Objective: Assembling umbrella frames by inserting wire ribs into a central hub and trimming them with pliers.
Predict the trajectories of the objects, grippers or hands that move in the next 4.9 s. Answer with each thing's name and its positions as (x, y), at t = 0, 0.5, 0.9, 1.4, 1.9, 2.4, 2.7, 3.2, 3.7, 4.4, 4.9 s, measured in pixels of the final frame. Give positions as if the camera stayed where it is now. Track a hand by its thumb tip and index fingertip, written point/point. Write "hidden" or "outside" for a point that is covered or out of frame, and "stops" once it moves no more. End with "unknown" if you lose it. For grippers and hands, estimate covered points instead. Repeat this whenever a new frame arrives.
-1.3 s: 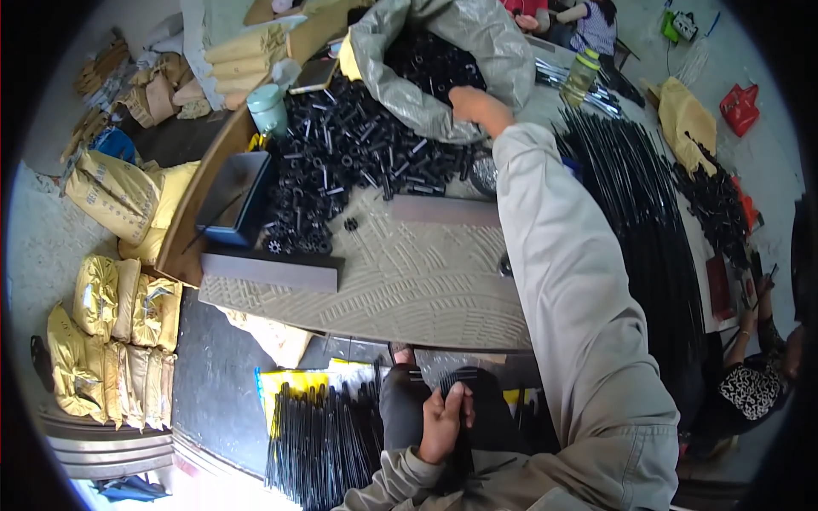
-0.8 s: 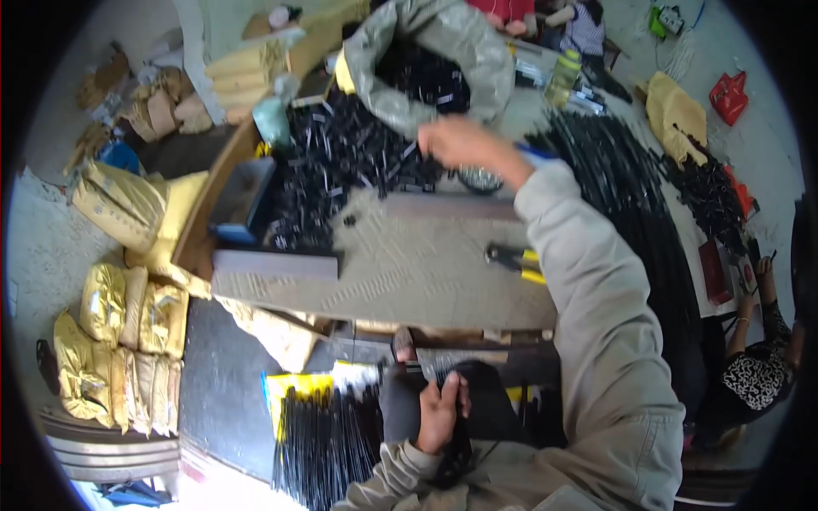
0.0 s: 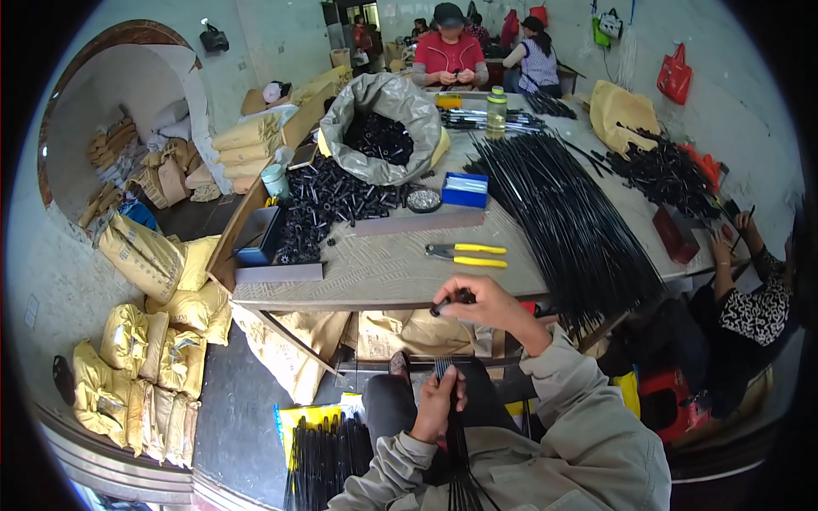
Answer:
short black plastic notched hub: (438, 307) (448, 348) (458, 327) (443, 358) (441, 370) (441, 373) (442, 374) (410, 369) (405, 372) (410, 374) (403, 377)
long black plastic runner tube: (464, 296) (467, 347) (482, 315) (461, 331) (459, 342) (457, 343) (461, 345) (474, 366) (472, 374) (458, 387) (458, 395)
left hand: (448, 366)/(461, 380) (431, 373)/(451, 372) (441, 371)/(448, 371) (452, 389)/(446, 376) (449, 389)/(442, 379) (449, 390)/(441, 381) (448, 389)/(439, 377) (425, 388)/(413, 375) (421, 391)/(409, 380) (419, 394)/(405, 381) (411, 399)/(403, 387)
right hand: (441, 311)/(438, 298) (450, 357)/(445, 345) (456, 316)/(450, 319) (440, 343)/(436, 345) (437, 359)/(433, 357) (438, 363)/(433, 361) (439, 366)/(434, 362) (455, 352)/(446, 345) (454, 360)/(448, 358) (432, 390)/(431, 383) (424, 402)/(424, 397)

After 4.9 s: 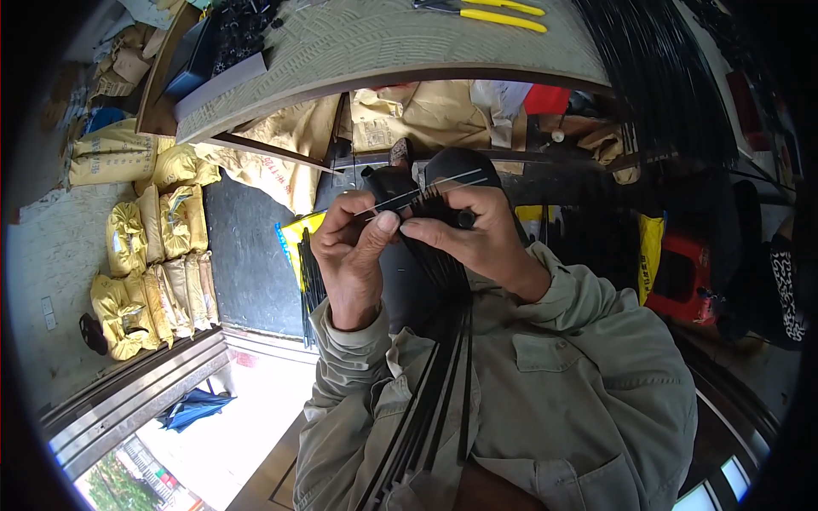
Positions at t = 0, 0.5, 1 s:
short black plastic notched hub: (377, 189) (378, 194) (410, 180)
long black plastic runner tube: (465, 218) (462, 217) (531, 136)
left hand: (390, 226)/(378, 205) (376, 222)/(382, 197) (411, 208)/(409, 182)
right hand: (410, 230)/(413, 219) (409, 233)/(409, 219) (574, 87)/(512, 69)

